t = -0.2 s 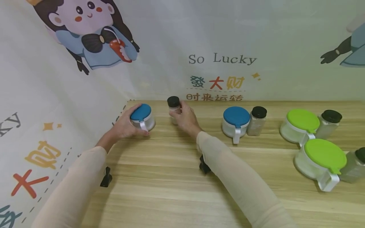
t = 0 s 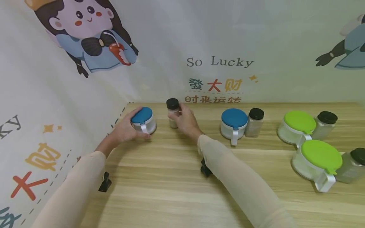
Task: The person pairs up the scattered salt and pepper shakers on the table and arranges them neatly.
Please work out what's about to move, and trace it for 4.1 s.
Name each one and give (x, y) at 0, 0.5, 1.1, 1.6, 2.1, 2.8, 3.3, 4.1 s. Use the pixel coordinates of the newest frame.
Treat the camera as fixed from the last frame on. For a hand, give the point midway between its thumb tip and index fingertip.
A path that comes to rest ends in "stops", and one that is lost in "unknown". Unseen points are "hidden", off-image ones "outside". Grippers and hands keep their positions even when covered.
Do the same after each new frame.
blue-lidded seasoning pot with white handle: (144, 120) (157, 123) (166, 131) (177, 139) (194, 156) (230, 169) (243, 165) (245, 157)
small glass shaker with black cap: (173, 112) (180, 116) (183, 125) (197, 134) (235, 157) (273, 159) (278, 157) (270, 153)
left hand: (145, 120) (157, 123) (166, 131) (176, 139) (193, 156) (228, 168) (241, 165) (242, 158)
right hand: (168, 110) (173, 113) (177, 122) (189, 132) (225, 151) (260, 152) (264, 150) (256, 147)

